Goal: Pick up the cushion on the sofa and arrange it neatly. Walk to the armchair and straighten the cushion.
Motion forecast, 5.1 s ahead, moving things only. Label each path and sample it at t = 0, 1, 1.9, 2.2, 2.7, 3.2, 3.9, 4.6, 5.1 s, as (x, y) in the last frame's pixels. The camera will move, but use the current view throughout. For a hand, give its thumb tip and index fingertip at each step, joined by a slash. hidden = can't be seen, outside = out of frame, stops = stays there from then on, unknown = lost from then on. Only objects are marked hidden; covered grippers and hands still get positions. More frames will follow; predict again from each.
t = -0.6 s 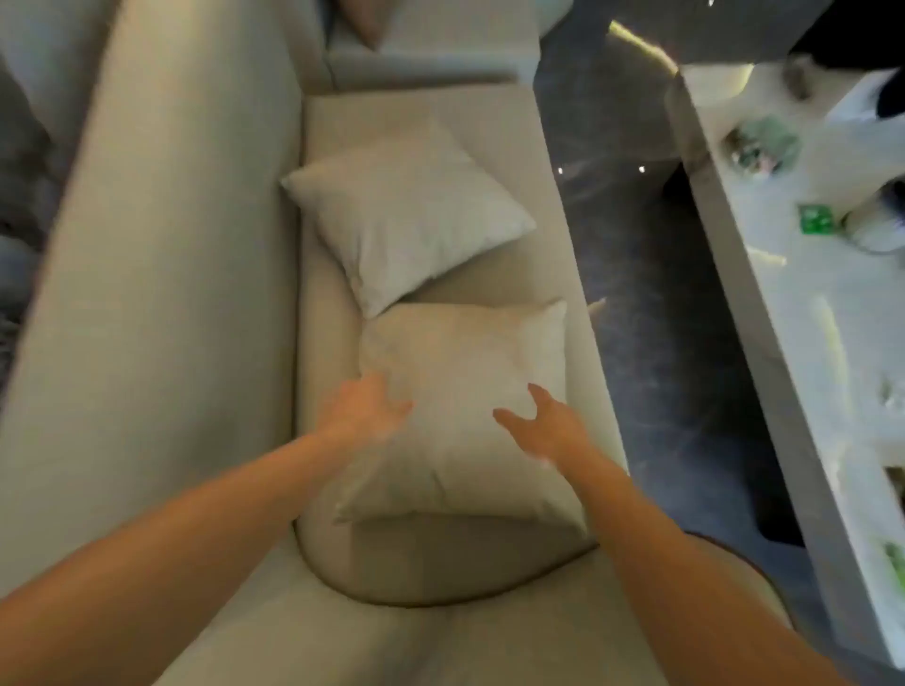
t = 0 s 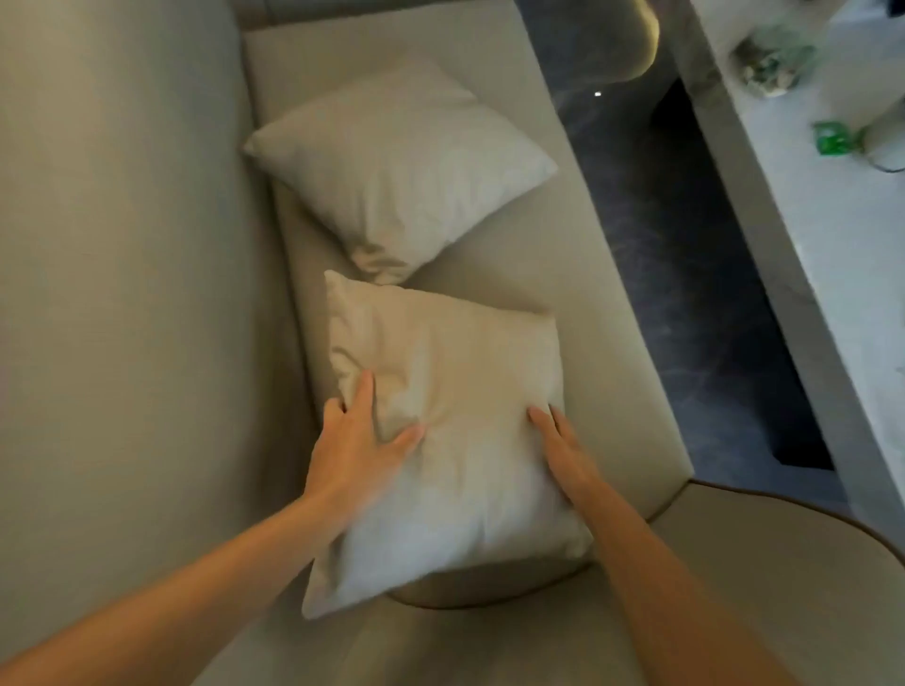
beige square cushion: (441, 441) (312, 347) (312, 347) (312, 347) (297, 501) (294, 660) stops
beige square cushion: (400, 163) (400, 163) (238, 88) (222, 85) (238, 77) stops
curved beige sofa section: (396, 311) (396, 311) (396, 311) (396, 311) (396, 311) (396, 311) (469, 407) (431, 399) (397, 405)
left hand: (422, 421)/(363, 363) (384, 215)/(323, 219) (188, 49)/(174, 32) (154, 127)/(174, 161) (181, 569)/(164, 500) outside outside outside outside/(54, 626)
right hand: (532, 404)/(547, 402) (417, 201)/(435, 169) (250, 131)/(249, 160) (246, 175)/(264, 180) (305, 527)/(324, 450) outside outside outside outside/(287, 634)

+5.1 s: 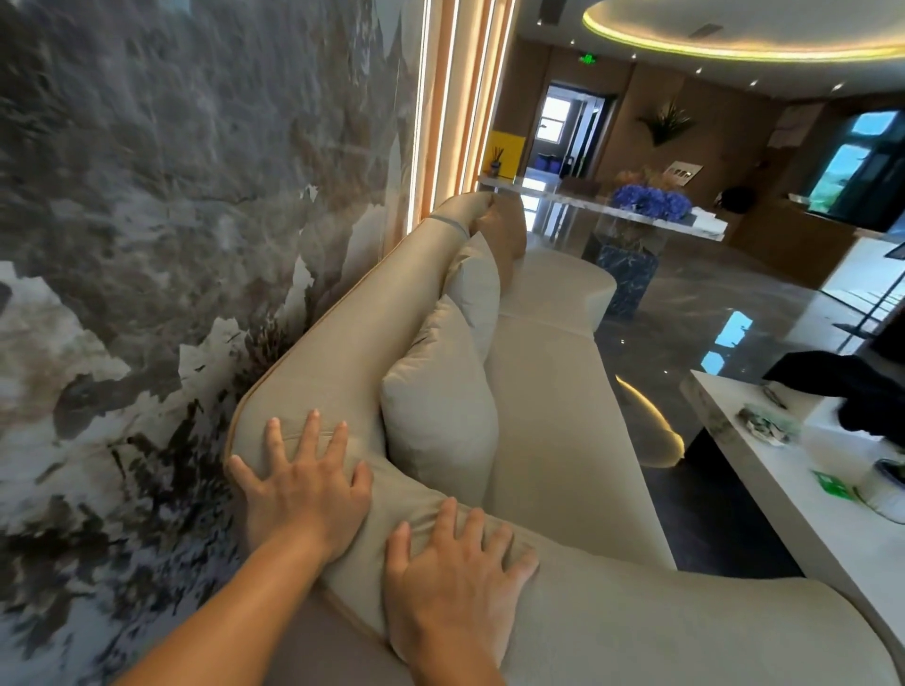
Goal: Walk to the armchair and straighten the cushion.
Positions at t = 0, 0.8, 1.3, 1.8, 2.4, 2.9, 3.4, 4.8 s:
curved beige sofa section: (516, 460) outside stops
left hand: (364, 457)/(340, 417) outside/(443, 682) unknown
right hand: (405, 523)/(455, 493) outside unknown

